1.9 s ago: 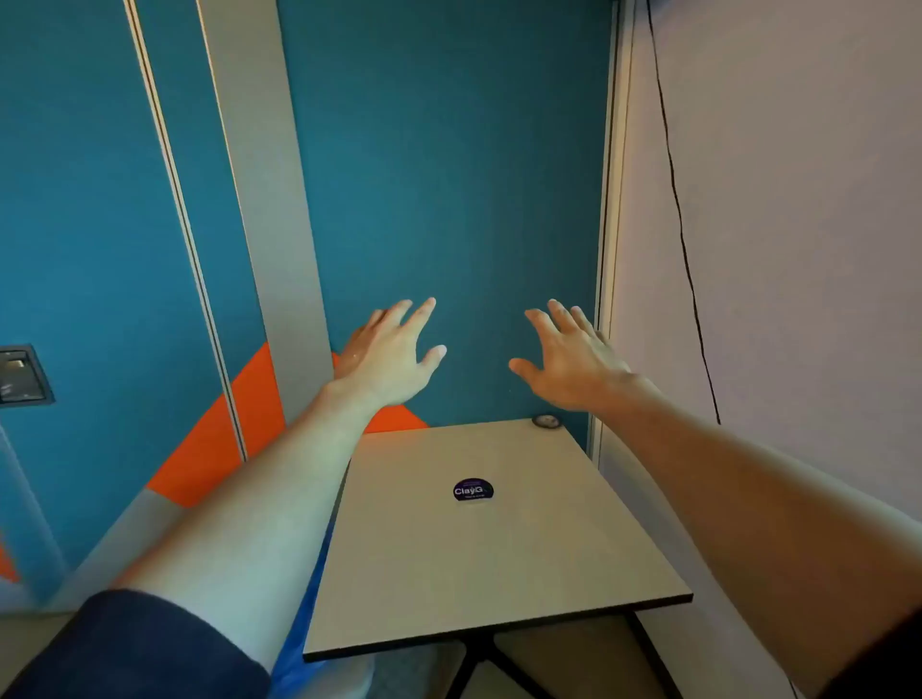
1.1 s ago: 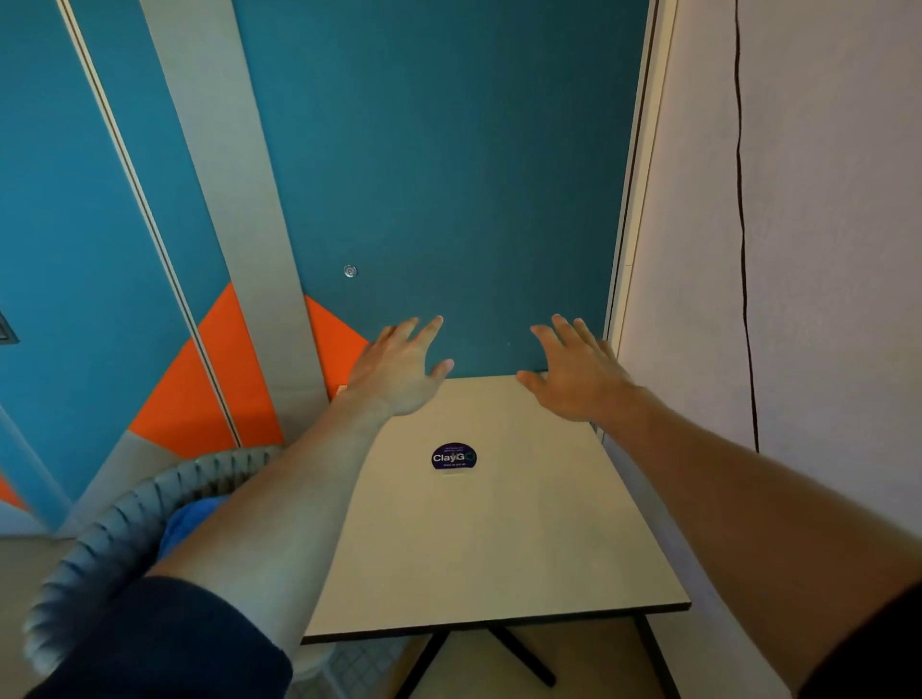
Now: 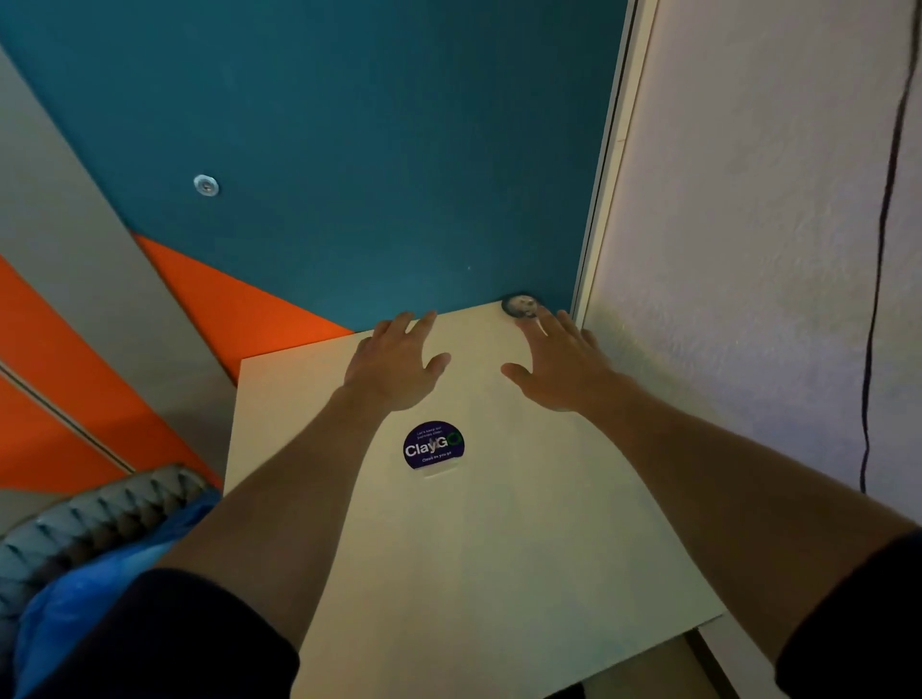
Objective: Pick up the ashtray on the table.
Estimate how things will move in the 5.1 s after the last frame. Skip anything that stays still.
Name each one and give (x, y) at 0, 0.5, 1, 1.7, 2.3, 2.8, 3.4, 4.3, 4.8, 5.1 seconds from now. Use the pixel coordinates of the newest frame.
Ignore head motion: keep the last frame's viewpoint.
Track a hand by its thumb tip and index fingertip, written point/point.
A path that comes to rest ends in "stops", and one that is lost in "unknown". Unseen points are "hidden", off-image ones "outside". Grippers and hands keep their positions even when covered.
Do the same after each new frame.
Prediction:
round metal ashtray: (520, 306) (520, 306) (520, 306) (520, 306) (523, 308) (525, 308) (517, 298) (464, 296) (380, 328) (302, 367)
left hand: (444, 350)/(427, 307) (481, 324)/(465, 298) (498, 330)/(484, 312) (509, 334)/(497, 316) (509, 334)/(497, 318) (508, 335)/(497, 319) (492, 302)/(494, 306) (435, 306)/(442, 297) (346, 342)/(353, 337) (266, 381)/(270, 377)
right hand: (502, 361)/(519, 314) (514, 329)/(523, 301) (522, 320)/(527, 299) (539, 306)/(551, 304) (548, 309)/(545, 313) (549, 306)/(548, 309) (541, 301)/(539, 300) (493, 293)/(487, 293) (413, 320)/(408, 322) (339, 354)/(333, 357)

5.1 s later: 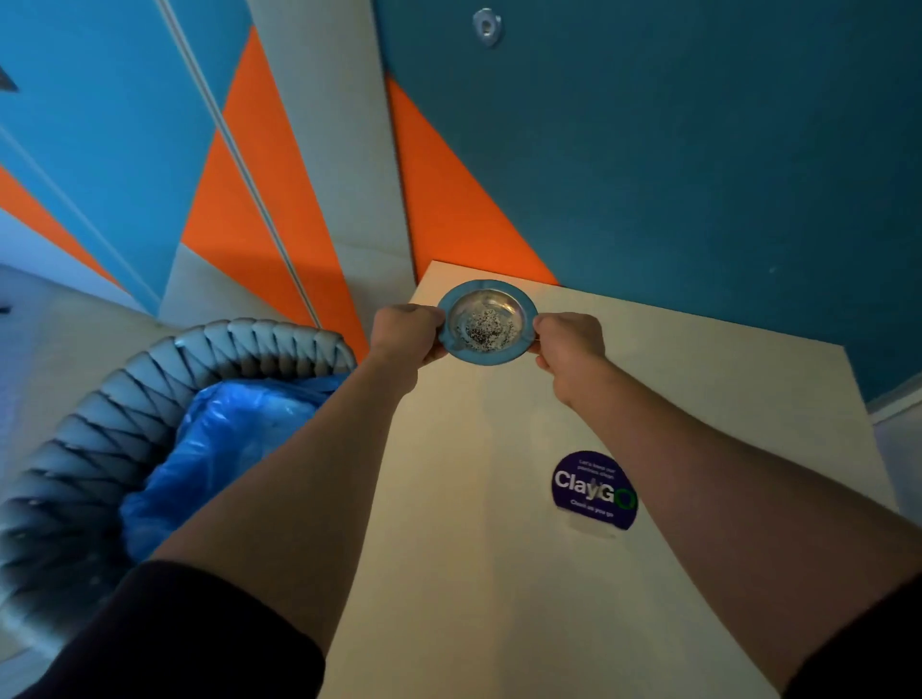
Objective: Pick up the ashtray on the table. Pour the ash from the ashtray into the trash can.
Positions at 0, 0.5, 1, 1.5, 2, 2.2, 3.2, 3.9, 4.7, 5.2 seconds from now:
round metal ashtray: (487, 321) (325, 352) (248, 411) (216, 441) (204, 451) (204, 451) (197, 448) (205, 459) stops
left hand: (440, 320)/(446, 319) (272, 352)/(275, 351) (200, 415)/(205, 418) (171, 448)/(174, 452) (166, 462)/(164, 463) (165, 462)/(164, 462) (168, 463)/(164, 461) (178, 471)/(179, 468) stops
right hand: (539, 327)/(530, 327) (370, 348)/(356, 349) (288, 398)/(272, 402) (270, 442)/(269, 450) (272, 473)/(282, 477) (273, 475)/(283, 478) (276, 475)/(285, 478) (276, 475)/(285, 478) (274, 477)/(280, 463) (274, 476)/(280, 465)

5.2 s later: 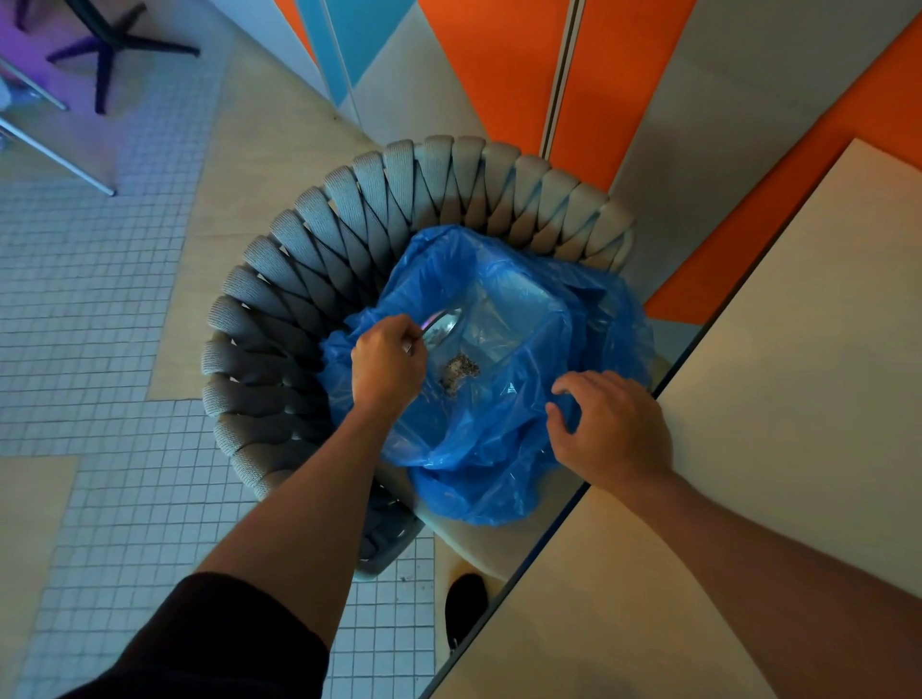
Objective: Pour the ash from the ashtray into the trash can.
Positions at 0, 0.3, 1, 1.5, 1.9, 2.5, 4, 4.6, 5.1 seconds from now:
round metal ashtray: (438, 329) (441, 327) (456, 319) (460, 327) (460, 316) (460, 329) (436, 331) (461, 335) (503, 342)
left hand: (414, 339)/(418, 342) (416, 339)/(420, 342) (431, 335)/(430, 344) (439, 340)/(445, 335) (438, 338)/(440, 339) (437, 345)/(447, 341) (413, 345)/(410, 341) (424, 344)/(421, 346) (453, 348)/(454, 346)
right hand: (553, 407)/(560, 393) (553, 408)/(560, 395) (552, 407)/(560, 394) (551, 407)/(559, 391) (551, 407)/(560, 393) (551, 406)/(560, 394) (551, 407)/(560, 392) (549, 405)/(558, 387) (565, 368)/(574, 354)

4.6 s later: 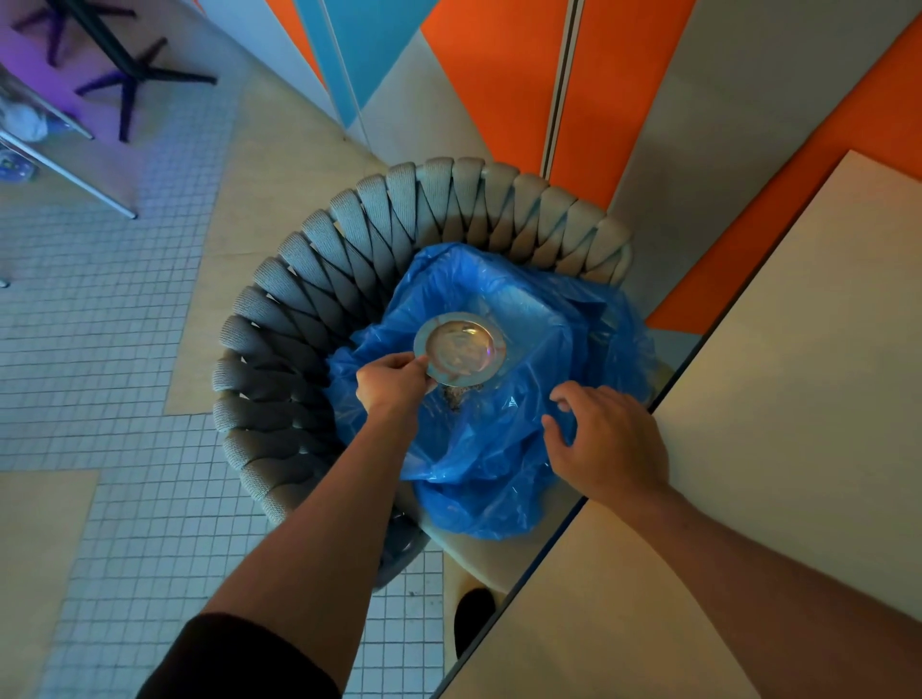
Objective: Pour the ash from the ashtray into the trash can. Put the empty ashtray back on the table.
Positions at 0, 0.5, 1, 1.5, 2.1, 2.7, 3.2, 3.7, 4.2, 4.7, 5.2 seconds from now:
round metal ashtray: (461, 350) (500, 358) (581, 409) (770, 523) outside outside outside outside outside outside outside
left hand: (425, 359)/(422, 362) (452, 364)/(453, 362) (517, 399)/(524, 397) (682, 496)/(700, 496) outside outside outside outside outside outside outside
right hand: (546, 419)/(556, 402) (561, 383)/(571, 369) (639, 423)/(637, 418) (849, 563)/(862, 564) outside outside outside outside outside outside outside

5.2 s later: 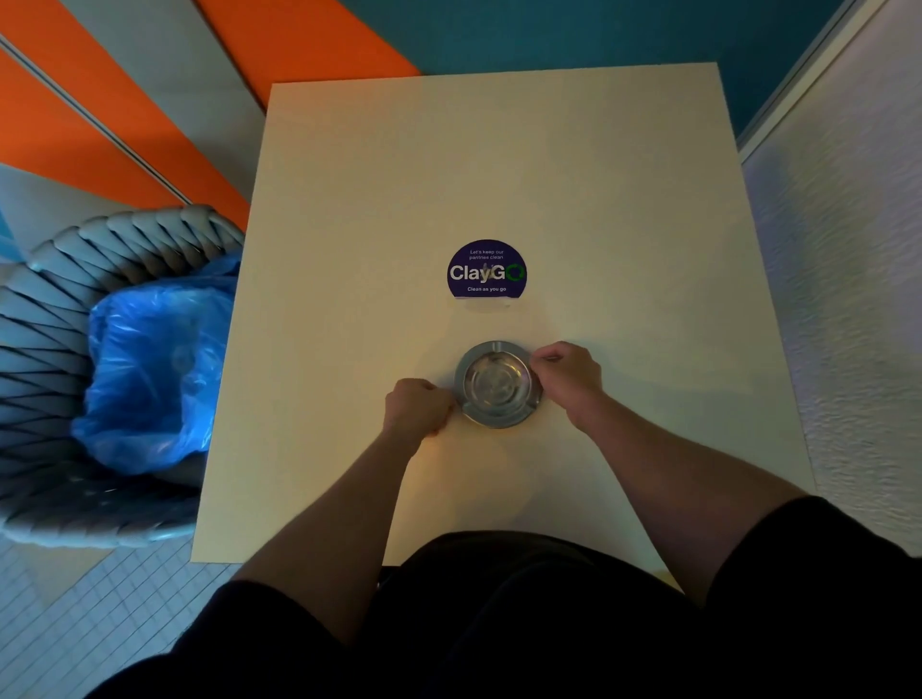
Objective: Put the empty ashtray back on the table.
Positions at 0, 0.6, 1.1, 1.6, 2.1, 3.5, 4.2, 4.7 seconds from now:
round metal ashtray: (498, 383) (496, 384) (493, 374) (487, 307) (486, 273) stops
left hand: (452, 399)/(451, 409) (453, 386)/(455, 383) (451, 377)/(451, 369) (448, 312)/(447, 304) (449, 274)/(447, 267) (445, 276)/(446, 269) (446, 296)/(439, 263) (439, 289)/(433, 255)
right hand: (535, 361)/(529, 362) (542, 387)/(538, 391) (531, 379)/(528, 377) (524, 314)/(523, 311) (521, 277)/(521, 273) (523, 274)/(521, 270) (532, 307)/(536, 271) (530, 298)/(541, 259)

